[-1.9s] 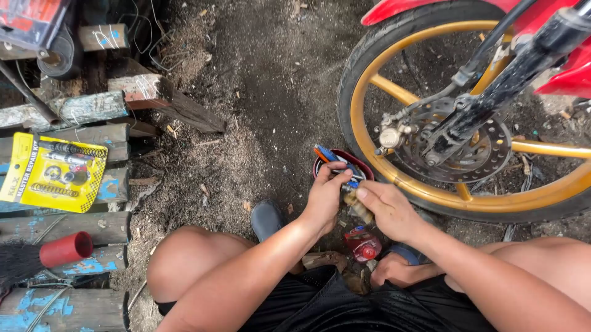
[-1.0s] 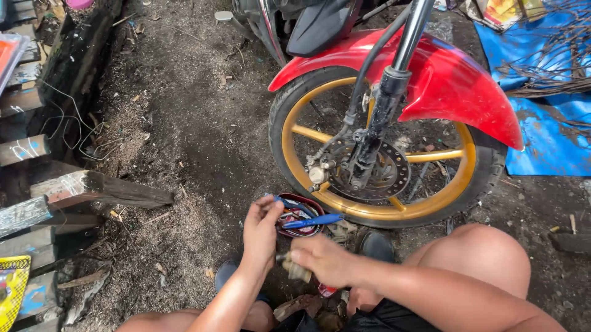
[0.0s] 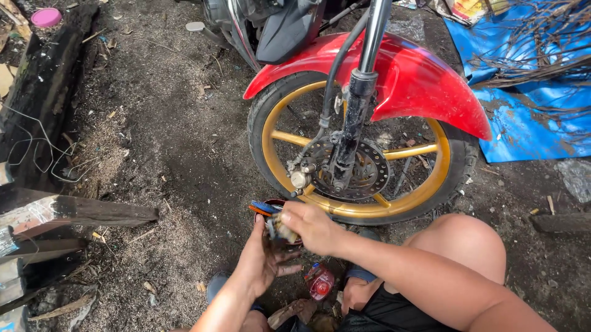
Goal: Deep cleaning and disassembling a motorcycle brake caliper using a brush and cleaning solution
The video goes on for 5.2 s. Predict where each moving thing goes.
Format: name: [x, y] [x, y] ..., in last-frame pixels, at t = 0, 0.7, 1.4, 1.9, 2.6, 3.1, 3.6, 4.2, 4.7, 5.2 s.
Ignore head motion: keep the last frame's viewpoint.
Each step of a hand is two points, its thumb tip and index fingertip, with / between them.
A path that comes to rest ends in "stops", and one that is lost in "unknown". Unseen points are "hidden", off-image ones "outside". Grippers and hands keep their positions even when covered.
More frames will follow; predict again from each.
dark metal caliper bracket with pins: [273, 232] [289, 235] [275, 221] [280, 232] [272, 220] [262, 219] [269, 220] [276, 222] [290, 222] [276, 237]
tan and grey sandpaper piece: [286, 229] [302, 210] [316, 207] [321, 209] [309, 216] [304, 209] [309, 207] [301, 228] [310, 235] [297, 271]
left hand: [257, 218]/[285, 222] [273, 212]/[298, 217] [288, 237]/[289, 223] [292, 246]/[291, 233] [297, 231]/[292, 229] [283, 226]/[281, 226] [287, 227]/[287, 229] [279, 230]/[288, 227] [284, 246]/[292, 228] [268, 193]/[270, 202]
right hand: [286, 216]/[288, 228] [301, 196]/[301, 210] [326, 198]/[319, 207] [327, 200]/[324, 191] [311, 208]/[310, 201] [320, 194]/[307, 199] [316, 201]/[308, 195] [327, 182]/[314, 209] [304, 212]/[296, 219] [287, 248]/[297, 262]

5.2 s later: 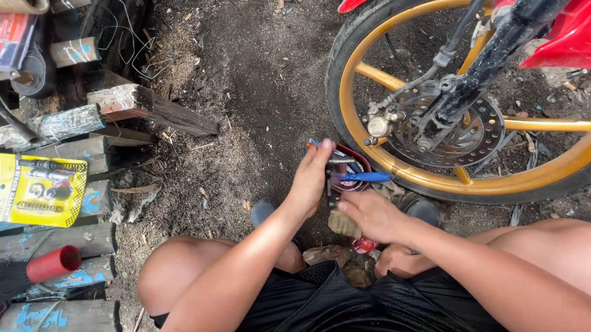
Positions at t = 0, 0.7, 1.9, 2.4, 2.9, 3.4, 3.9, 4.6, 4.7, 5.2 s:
dark metal caliper bracket with pins: [331, 183] [326, 190] [321, 191] [346, 183] [331, 191] [337, 197] [352, 170] [315, 158] [302, 151] [242, 125]
tan and grey sandpaper piece: [344, 222] [338, 229] [328, 225] [354, 184] [333, 226] [347, 204] [362, 182] [304, 186] [296, 187] [307, 185]
left hand: [338, 133]/[331, 146] [317, 136]/[348, 160] [309, 170]/[315, 180] [337, 200]/[330, 220] [334, 155]/[334, 160] [343, 180]/[348, 197] [332, 172]/[340, 190] [305, 145]/[320, 177] [283, 139]/[308, 165] [219, 122]/[254, 148]
right hand: [340, 197]/[344, 213] [339, 205]/[342, 222] [334, 216]/[342, 220] [352, 168]/[353, 181] [341, 208]/[344, 222] [344, 191]/[352, 198] [362, 160]/[367, 173] [344, 180]/[346, 148] [349, 178]/[349, 155] [325, 199]/[331, 189]

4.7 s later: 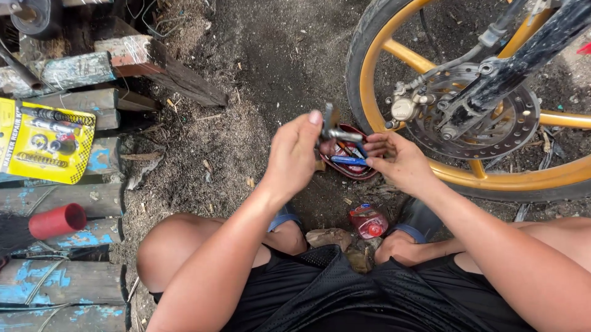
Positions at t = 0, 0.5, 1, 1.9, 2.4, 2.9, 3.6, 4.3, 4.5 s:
dark metal caliper bracket with pins: [330, 127] [278, 89] [263, 89] [299, 87] [340, 144] [355, 144] [359, 151] [368, 161] [357, 175]
tan and grey sandpaper piece: [319, 165] [319, 167] [327, 165] [349, 159] [390, 136] [397, 139] [395, 144] [397, 155] [383, 175]
left hand: [311, 112]/[333, 144] [254, 82]/[287, 117] [241, 85]/[271, 116] [276, 79]/[303, 114] [333, 129]/[348, 167] [344, 132]/[351, 168] [349, 137]/[354, 168] [349, 160]/[348, 188] [349, 161]/[345, 183]
right hand: [366, 163]/[368, 139] [333, 183]/[340, 173] [323, 170]/[326, 163] [382, 160]/[379, 159] [412, 138]/[395, 132] [412, 143]/[395, 138] [411, 129]/[394, 146] [389, 142]/[381, 153] [371, 165]/[370, 178]

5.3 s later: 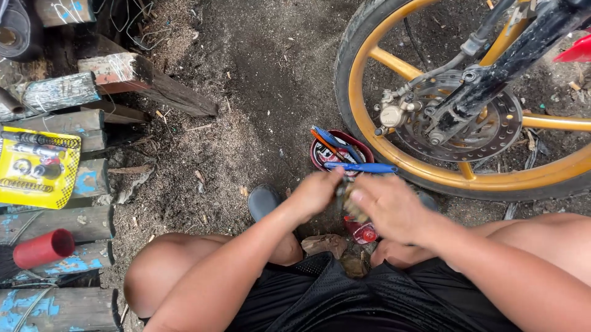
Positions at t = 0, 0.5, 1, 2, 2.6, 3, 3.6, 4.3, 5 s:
dark metal caliper bracket with pins: [343, 192] [373, 181] [345, 186] [337, 191] [355, 185] [353, 179] [365, 174] [371, 167] [376, 180]
tan and grey sandpaper piece: [355, 205] [387, 169] [356, 226] [352, 233] [341, 230] [369, 176] [376, 157] [378, 165] hidden
left hand: [343, 170]/[344, 192] [360, 186]/[355, 206] [349, 151]/[344, 167] [327, 157]/[328, 176] [353, 168]/[343, 177] [337, 173]/[347, 197] [348, 178]/[355, 199] [358, 182]/[358, 203] [377, 202]/[365, 200]
right hand: [352, 189]/[351, 206] [388, 144]/[381, 166] [349, 208]/[353, 231] [346, 192]/[343, 208] [333, 209]/[333, 233] [371, 155]/[362, 177] [381, 137]/[374, 157] [375, 143]/[367, 153] [361, 195]/[353, 165]

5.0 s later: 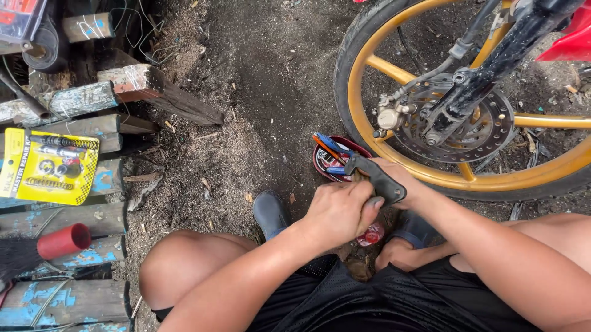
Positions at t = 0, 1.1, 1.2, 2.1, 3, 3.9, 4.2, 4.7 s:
dark metal caliper bracket with pins: [378, 180] [374, 178] [375, 163] [352, 177] [347, 188] [364, 172] [369, 177] [330, 213]
tan and grey sandpaper piece: hidden hidden [387, 171] [343, 226] [358, 214] [384, 184] [393, 173] [349, 255]
left hand: [377, 200]/[367, 198] [360, 180]/[360, 188] [349, 174]/[349, 185] [351, 162]/[348, 174] [345, 160]/[343, 185] [357, 173]/[351, 178] [351, 175]/[341, 198] [349, 168]/[342, 169]
right hand: [363, 196]/[356, 166] [360, 176]/[351, 189] [381, 148]/[371, 159] [338, 200]/[333, 221] [357, 191]/[350, 209] [363, 185]/[359, 188] [402, 152]/[395, 170] [347, 236]/[339, 248]

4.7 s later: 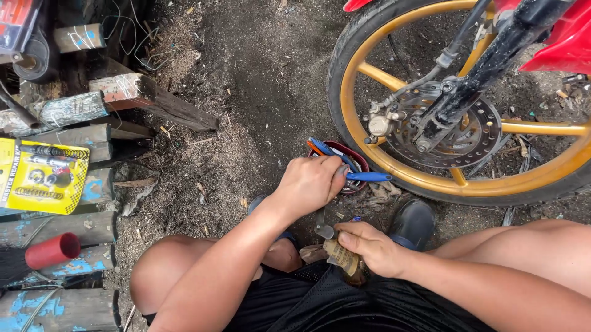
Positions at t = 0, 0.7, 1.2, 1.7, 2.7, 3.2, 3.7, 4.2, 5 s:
dark metal caliper bracket with pins: [323, 214] [337, 204] [348, 175] [359, 184] [346, 167] [355, 158] [337, 155] [325, 165] [325, 137]
tan and grey sandpaper piece: [343, 255] [339, 240] [362, 174] [338, 230] [367, 168] [370, 167] [360, 169] [354, 171] [347, 173]
left hand: [341, 169]/[334, 170] [342, 168]/[337, 189] [331, 175]/[331, 194] [348, 173]/[346, 185] [319, 169]/[328, 180] [355, 180]/[355, 164] [338, 182]/[339, 167] [328, 153]/[336, 160] [330, 154]/[325, 128]
right hand: [340, 236]/[332, 249] [342, 232]/[343, 248] [363, 155]/[357, 168] [335, 209]/[332, 233] [368, 148]/[362, 161] [372, 150]/[376, 165] [368, 171]/[355, 127] [359, 168]/[357, 148] [357, 243]/[346, 216]

